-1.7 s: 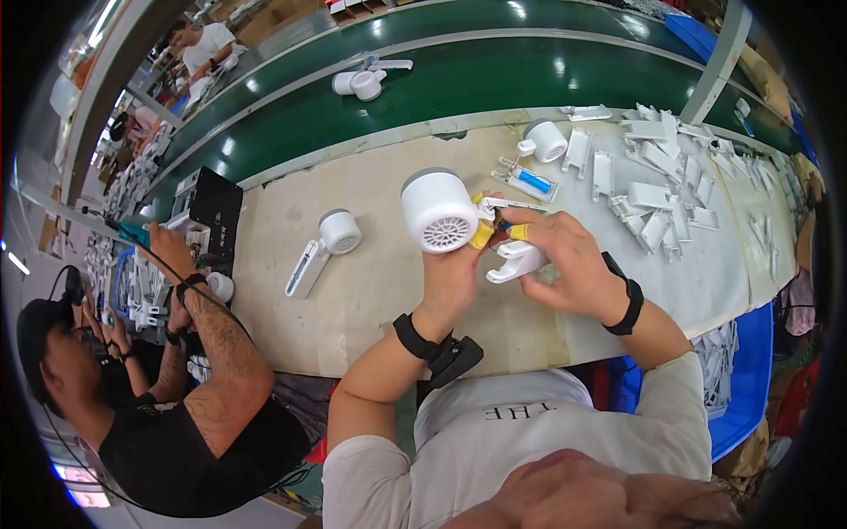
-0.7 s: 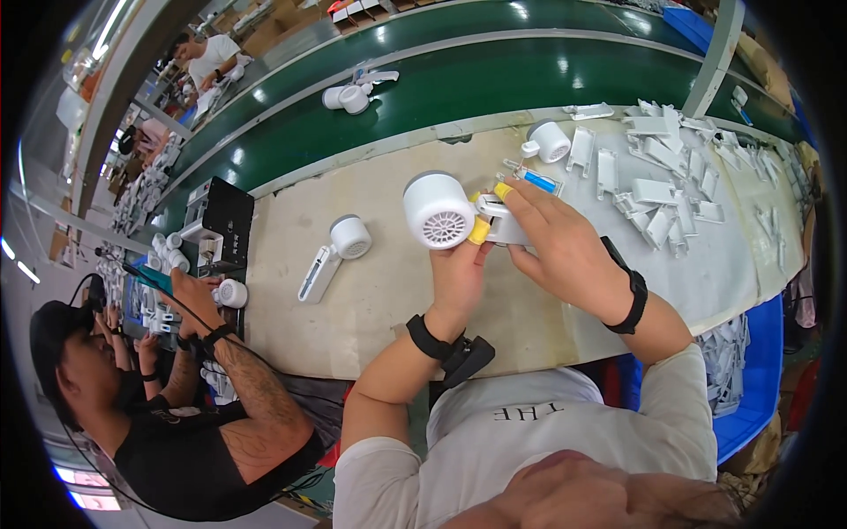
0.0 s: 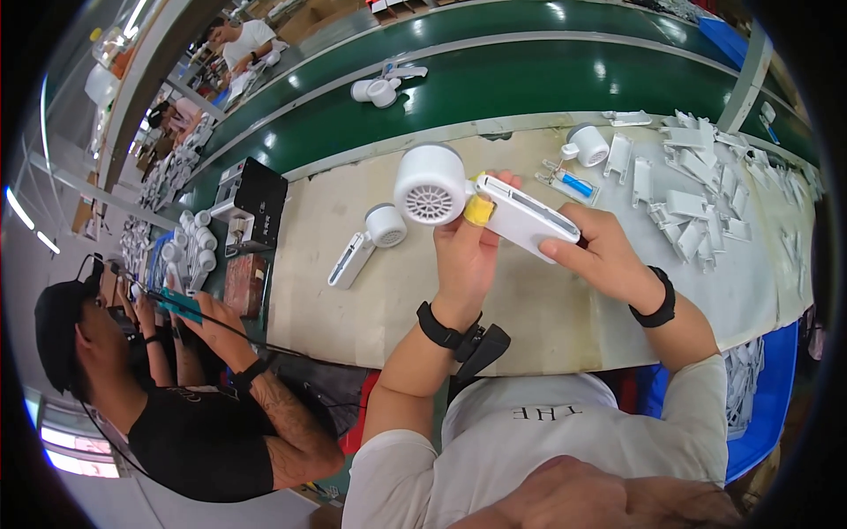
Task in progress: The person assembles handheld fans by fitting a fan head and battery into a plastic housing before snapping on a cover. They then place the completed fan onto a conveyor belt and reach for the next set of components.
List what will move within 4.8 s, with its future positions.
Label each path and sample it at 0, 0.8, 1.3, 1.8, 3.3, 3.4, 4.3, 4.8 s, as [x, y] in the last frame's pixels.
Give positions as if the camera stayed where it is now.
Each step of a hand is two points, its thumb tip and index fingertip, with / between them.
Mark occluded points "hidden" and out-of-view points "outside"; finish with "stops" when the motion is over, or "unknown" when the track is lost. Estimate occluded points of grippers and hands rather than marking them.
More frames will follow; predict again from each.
white handheld fan: [430, 185] [464, 174] [491, 181] [490, 182] [490, 207] [491, 210] [459, 176] [364, 224]
white handle cover: [527, 225] [528, 208] [541, 215] [541, 227] [553, 224] [553, 225] [526, 251] [335, 262]
left hand: [487, 200]/[489, 172] [503, 185]/[513, 179] [530, 195]/[536, 181] [521, 191]/[533, 179] [525, 215]/[525, 189] [529, 217]/[528, 191] [511, 215]/[506, 188] [350, 198]/[342, 176]
right hand: [548, 240]/[554, 241] [547, 229]/[554, 213] [555, 223]/[560, 178] [560, 225]/[565, 182] [557, 239]/[558, 192] [557, 240]/[557, 192] [543, 286]/[550, 274] [500, 266]/[496, 248]

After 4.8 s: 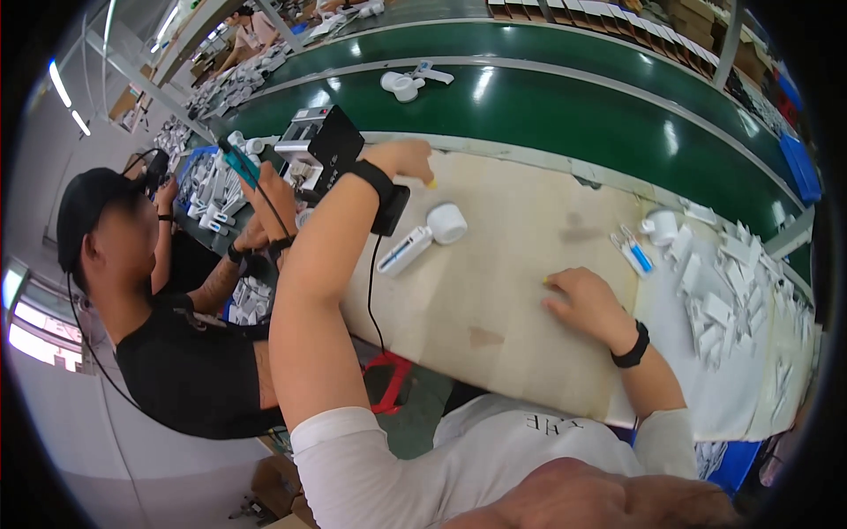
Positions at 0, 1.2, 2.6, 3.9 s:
white fan head: [393, 82] [368, 84] [664, 240] [668, 259]
handle housing with blue battery: [434, 74] [400, 64] [659, 301] [605, 271]
left hand: [426, 186]/[420, 160] [424, 79]/[415, 79] [654, 211]/[645, 150] [611, 276]/[620, 270]
right hand: [551, 305]/[552, 287] [544, 333]/[539, 305] [654, 250]/[653, 201] [645, 283]/[670, 257]

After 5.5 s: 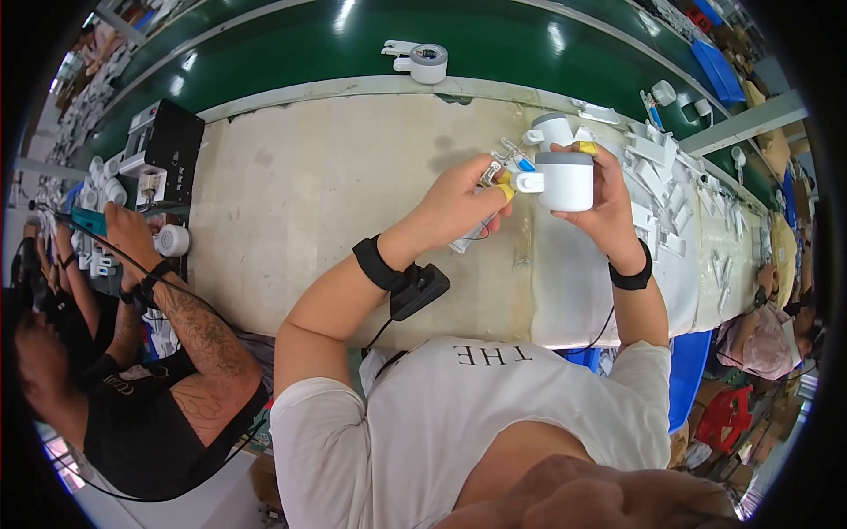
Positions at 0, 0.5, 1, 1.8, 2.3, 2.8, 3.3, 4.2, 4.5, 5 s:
white fan head: [564, 181] [555, 185] [554, 197] [480, 131] [432, 149] [430, 180] [411, 156] [405, 168] [399, 163] [391, 146]
handle housing with blue battery: [479, 212] [488, 194] [493, 225] [499, 205] [495, 179] [492, 170] [494, 182] [500, 183] [500, 183] [456, 202]
white handle cover: hidden hidden [653, 212] [631, 213] [543, 223] [543, 192] [518, 229] [491, 200] [489, 197] [446, 211]
left hand: [504, 198]/[505, 188] [502, 209]/[501, 191] [484, 238]/[477, 216] [465, 174]/[479, 165] [456, 182]/[459, 157] [461, 200]/[449, 165] [435, 181]/[443, 157] [448, 189]/[439, 160] [447, 187]/[443, 157] [425, 185]/[424, 165]
right hand: [550, 218]/[575, 144] [554, 219]/[570, 142] [529, 230]/[520, 166] [635, 231]/[630, 197] [550, 248]/[538, 237] [534, 219]/[547, 183] [524, 249]/[517, 207] [480, 213]/[482, 162] [486, 214]/[479, 209] [454, 248]/[462, 233]

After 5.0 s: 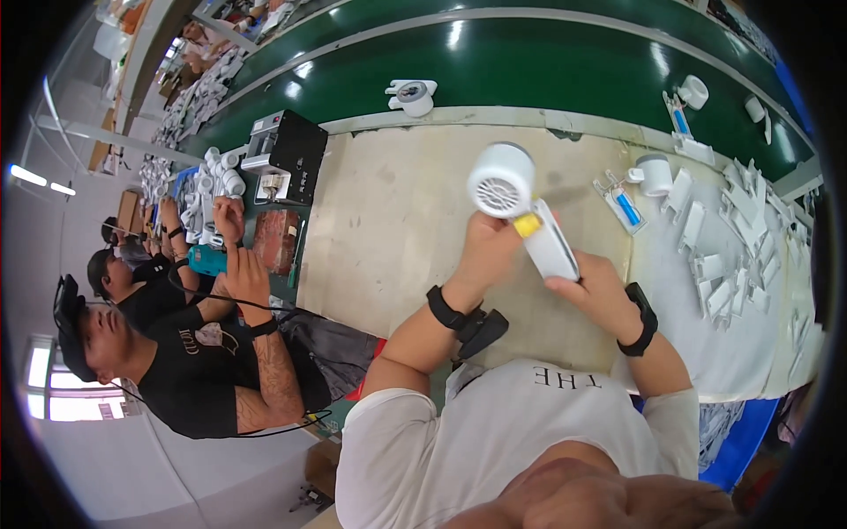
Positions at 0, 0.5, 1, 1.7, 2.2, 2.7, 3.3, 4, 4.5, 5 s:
white fan head: [502, 181] [464, 154] [391, 156] [488, 163] [405, 199] stops
handle housing with blue battery: [556, 239] [499, 220] [430, 209] [501, 231] [369, 231] stops
white handle cover: [547, 246] [493, 224] [421, 212] [490, 236] [373, 234] stops
white fan head: [414, 98] [414, 98] [414, 98] [414, 98] [363, 95] [449, 97] [639, 171] [654, 220] [662, 221] [665, 239]
handle housing with blue battery: [400, 86] [400, 86] [400, 86] [400, 86] [354, 83] [471, 82] [612, 238] [616, 271] [586, 267] [576, 279]
left hand: [532, 218]/[533, 198] [479, 185]/[479, 169] [416, 190]/[417, 176] [488, 204]/[496, 194] [385, 108]/[363, 92] [450, 89]/[457, 84] [598, 225]/[592, 167] [551, 213]/[578, 190] [581, 219]/[591, 206] [595, 242]/[606, 245]
right hand: [553, 280]/[563, 266] [527, 276]/[528, 260] [543, 268]/[539, 247] [534, 262]/[537, 249] [540, 262]/[540, 251] [571, 241]/[575, 214] [644, 191]/[641, 147] [646, 232]/[642, 189] [670, 246]/[659, 189] [651, 261]/[667, 198]

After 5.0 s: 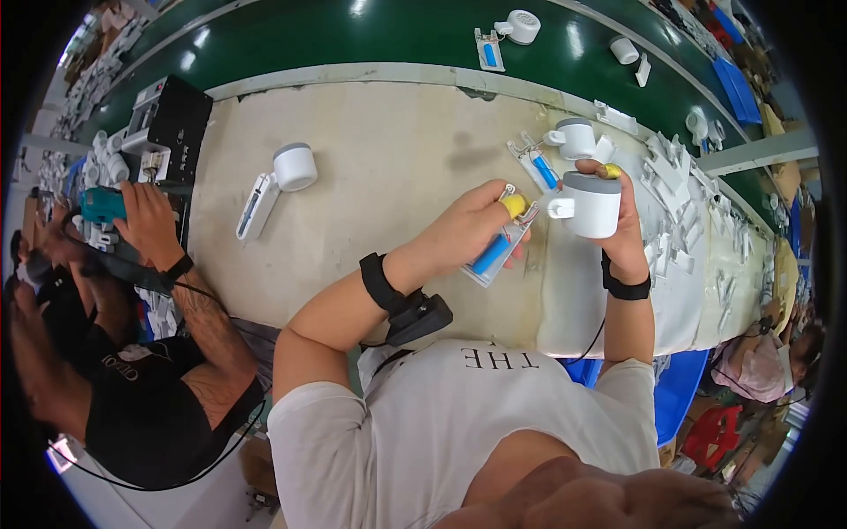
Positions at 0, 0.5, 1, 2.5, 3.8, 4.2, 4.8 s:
white fan head: [590, 205] [584, 202] [570, 193] [507, 127] [426, 126] [426, 136] [279, 147]
handle housing with blue battery: [498, 247] [488, 239] [505, 206] [522, 213] [534, 160] [564, 201] hidden
white handle cover: hidden hidden hidden [675, 245] [509, 178] [537, 217] hidden
left hand: [516, 208]/[527, 211] [517, 211]/[523, 206] [512, 219]/[507, 200] [488, 167]/[499, 152] [465, 153]/[469, 120] [499, 175]/[506, 138] [270, 161]/[258, 145]
right hand: [577, 227]/[595, 164] [571, 223]/[592, 164] [576, 229]/[577, 152] [651, 240]/[665, 226] [523, 196]/[527, 174] [530, 242]/[547, 230] [490, 237]/[485, 209]

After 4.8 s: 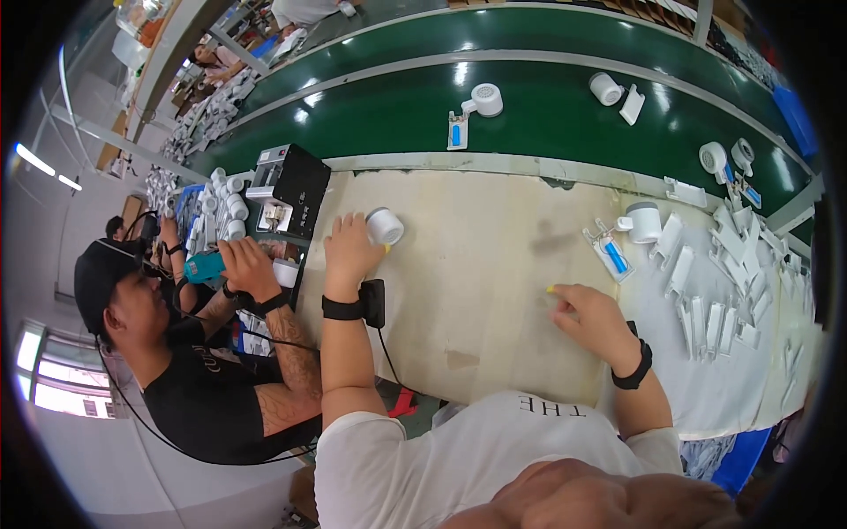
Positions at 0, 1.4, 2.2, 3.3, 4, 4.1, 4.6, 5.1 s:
white fan head: [486, 99] [597, 277] [636, 293] [598, 311] [538, 210] [523, 210] [523, 220] [527, 236]
handle housing with blue battery: [457, 132] [537, 261] [572, 293] [560, 327] [572, 299] [589, 278] [581, 277] [580, 281]
white handle cover: hidden hidden hidden hidden hidden [685, 303] [603, 322] [587, 339]
left hand: [376, 235]/[366, 219] [548, 229]/[560, 224] [577, 292]/[584, 275] [564, 336]/[563, 321] [553, 258]/[564, 245] [552, 251]/[564, 236] [545, 252]/[559, 235] [552, 263]/[564, 247]
right hand: [558, 317]/[556, 292] [580, 305]/[616, 237] [624, 295]/[652, 289] [595, 333]/[596, 279] [698, 314]/[714, 284] [693, 310]/[710, 281] [627, 358]/[642, 328] [584, 319]/[589, 279]

